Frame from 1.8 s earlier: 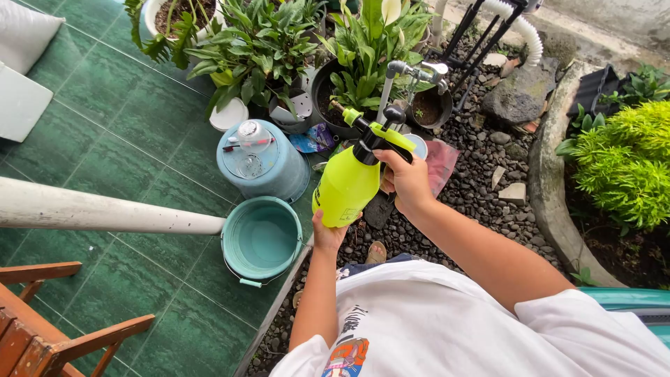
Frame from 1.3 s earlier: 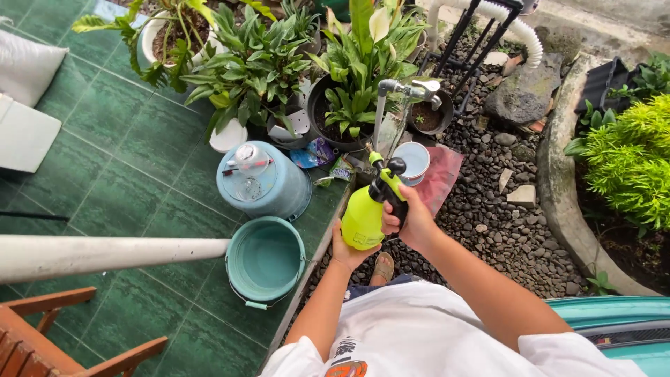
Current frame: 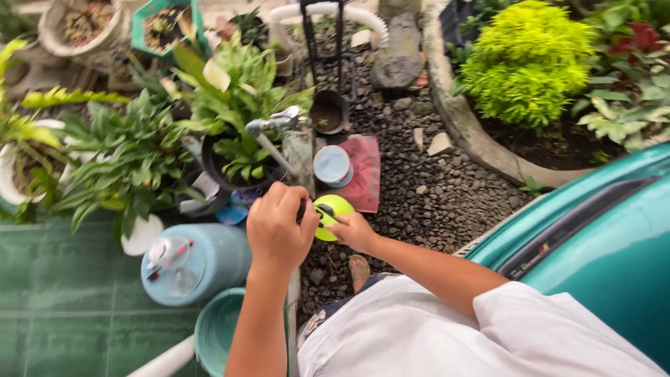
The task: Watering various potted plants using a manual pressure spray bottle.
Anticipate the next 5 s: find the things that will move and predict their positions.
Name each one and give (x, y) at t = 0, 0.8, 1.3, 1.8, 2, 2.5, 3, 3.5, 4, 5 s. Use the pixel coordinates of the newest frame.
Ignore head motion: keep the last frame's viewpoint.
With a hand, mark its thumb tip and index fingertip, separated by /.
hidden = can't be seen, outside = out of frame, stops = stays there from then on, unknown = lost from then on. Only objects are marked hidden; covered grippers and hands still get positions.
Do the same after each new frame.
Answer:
lime green pressure spray bottle: (330, 217) (438, 177) (515, 101) (525, 81) (522, 97) (506, 117) (516, 119) (519, 118) (529, 113) (575, 78)
left hand: (311, 202)/(305, 198) (455, 149)/(445, 147) (504, 67)/(498, 66) (486, 70)/(504, 94) (488, 87)/(500, 108) (480, 104)/(488, 125) (488, 105)/(495, 125) (488, 104)/(496, 123) (496, 102)/(506, 120) (534, 75)/(533, 69)
right hand: (328, 226)/(336, 236) (436, 176)/(424, 194) (554, 97)/(534, 108) (592, 79)/(572, 79) (584, 99)/(566, 96) (558, 126)/(545, 121) (568, 128)/(554, 122) (568, 130)/(555, 125) (582, 120)/(567, 115) (598, 84)/(587, 87)

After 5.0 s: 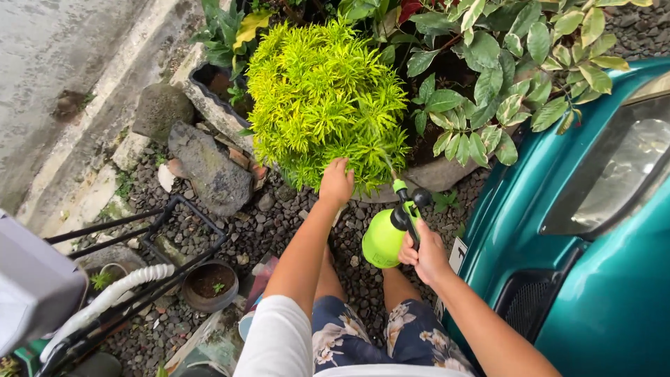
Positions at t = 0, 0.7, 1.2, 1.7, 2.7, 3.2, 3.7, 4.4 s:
lime green pressure spray bottle: (388, 235) (342, 200) (324, 211) (332, 216) (400, 260) (383, 254) (335, 225) (331, 161)
left hand: (351, 171)/(346, 157) (310, 113)/(318, 94) (303, 117)/(320, 100) (339, 135)/(341, 123) (421, 218)/(413, 219) (385, 222)/(380, 223) (271, 130)/(267, 121) (346, 160)/(346, 147)
right hand: (421, 220)/(411, 243) (373, 192)/(360, 211) (344, 200)/(334, 218) (352, 214)/(343, 233) (419, 250)/(413, 264) (400, 242)/(400, 257) (348, 223)/(352, 243) (338, 146)/(339, 169)

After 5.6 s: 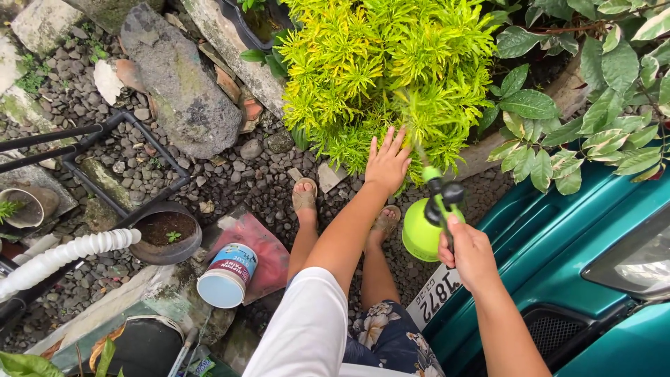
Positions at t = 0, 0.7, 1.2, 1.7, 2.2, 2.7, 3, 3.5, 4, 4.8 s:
lime green pressure spray bottle: (431, 225) (419, 196) (417, 197) (454, 235) (481, 261) (468, 269) (458, 260) (478, 225) (481, 223) (494, 230)
left hand: (409, 160)/(411, 145) (401, 156)/(410, 139) (398, 159)/(402, 148) (364, 130)/(362, 98) (425, 192)/(452, 186) (369, 111)/(384, 103) (343, 121)/(352, 113) (333, 121)/(339, 116) (386, 143)/(420, 135) (416, 139)/(425, 105)
right hand: (453, 218)/(445, 242) (455, 179)/(441, 207) (438, 176)/(432, 206) (495, 219)/(480, 245) (515, 256)/(499, 278) (474, 268)/(468, 291) (465, 254)/(455, 276) (477, 218)/(467, 236) (482, 221)/(473, 238) (490, 231)/(479, 248)

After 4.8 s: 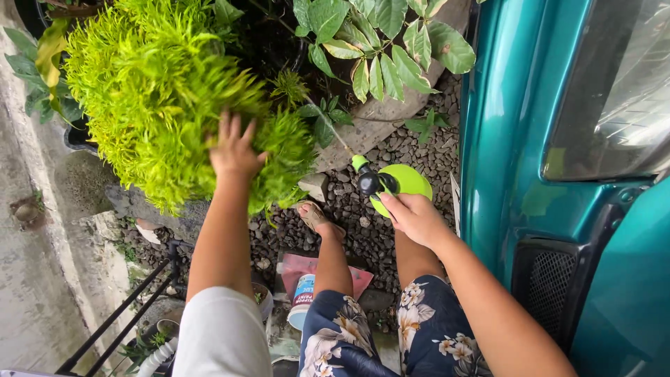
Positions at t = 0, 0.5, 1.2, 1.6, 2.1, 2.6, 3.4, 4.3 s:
lime green pressure spray bottle: (396, 188) (383, 192) (380, 202) (362, 198) (374, 215) (363, 246) (296, 311) (390, 218)
left hand: (272, 152)/(254, 117) (243, 169)/(226, 139) (228, 180)/(214, 151) (232, 174)/(213, 146) (326, 235)/(321, 199) (334, 339)/(316, 330) outside (339, 160)/(340, 124)
right hand: (385, 197)/(391, 220) (362, 207)/(379, 227) (357, 214)/(369, 232) (343, 211)/(356, 228) (372, 236)/(383, 250) (382, 256)/(382, 251) (335, 310)/(341, 296) (425, 246)/(420, 259)

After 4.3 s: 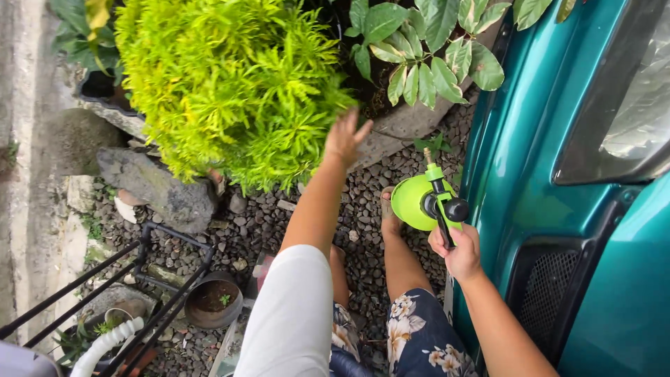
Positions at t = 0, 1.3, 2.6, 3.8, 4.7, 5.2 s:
lime green pressure spray bottle: (422, 201) (372, 181) (363, 172) (390, 155) (368, 153) (363, 147)
left hand: (365, 153)/(373, 119) (251, 122)/(258, 102) (267, 135)/(266, 89) (271, 137)/(270, 85) (270, 135)/(271, 83) (265, 134)/(266, 84)
right hand: (454, 228)/(444, 243) (357, 180)/(362, 194) (349, 178)/(351, 193) (365, 153)/(376, 173) (345, 139)/(353, 160) (339, 134)/(350, 155)

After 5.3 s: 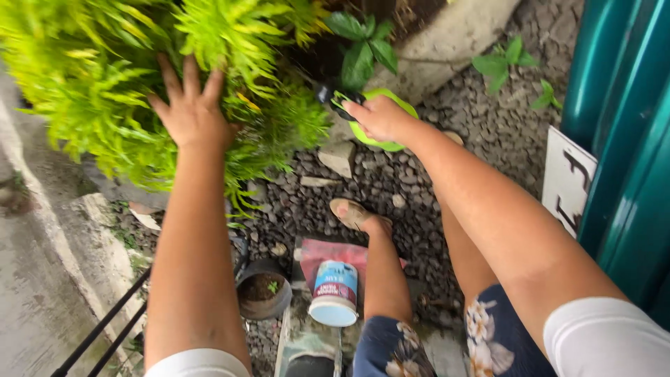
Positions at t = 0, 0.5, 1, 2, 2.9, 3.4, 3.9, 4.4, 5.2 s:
lime green pressure spray bottle: (379, 116) (379, 113) (391, 119) (405, 105) (443, 94) (440, 104) (418, 134) (416, 190) outside
left hand: (240, 126)/(218, 56) (237, 130)/(218, 65) (235, 133)/(220, 60) (230, 132)/(224, 63) (233, 127)/(226, 67) (234, 127)/(230, 62) (235, 112)/(254, 62) (311, 126)/(287, 93) (258, 176)/(274, 215)
right hand: (345, 101)/(366, 128) (350, 106)/(370, 130) (354, 111)/(374, 135) (365, 118)/(386, 135) (390, 104)/(415, 116) (391, 104)/(411, 124) (412, 115)/(422, 147) (419, 202)/(436, 232) outside

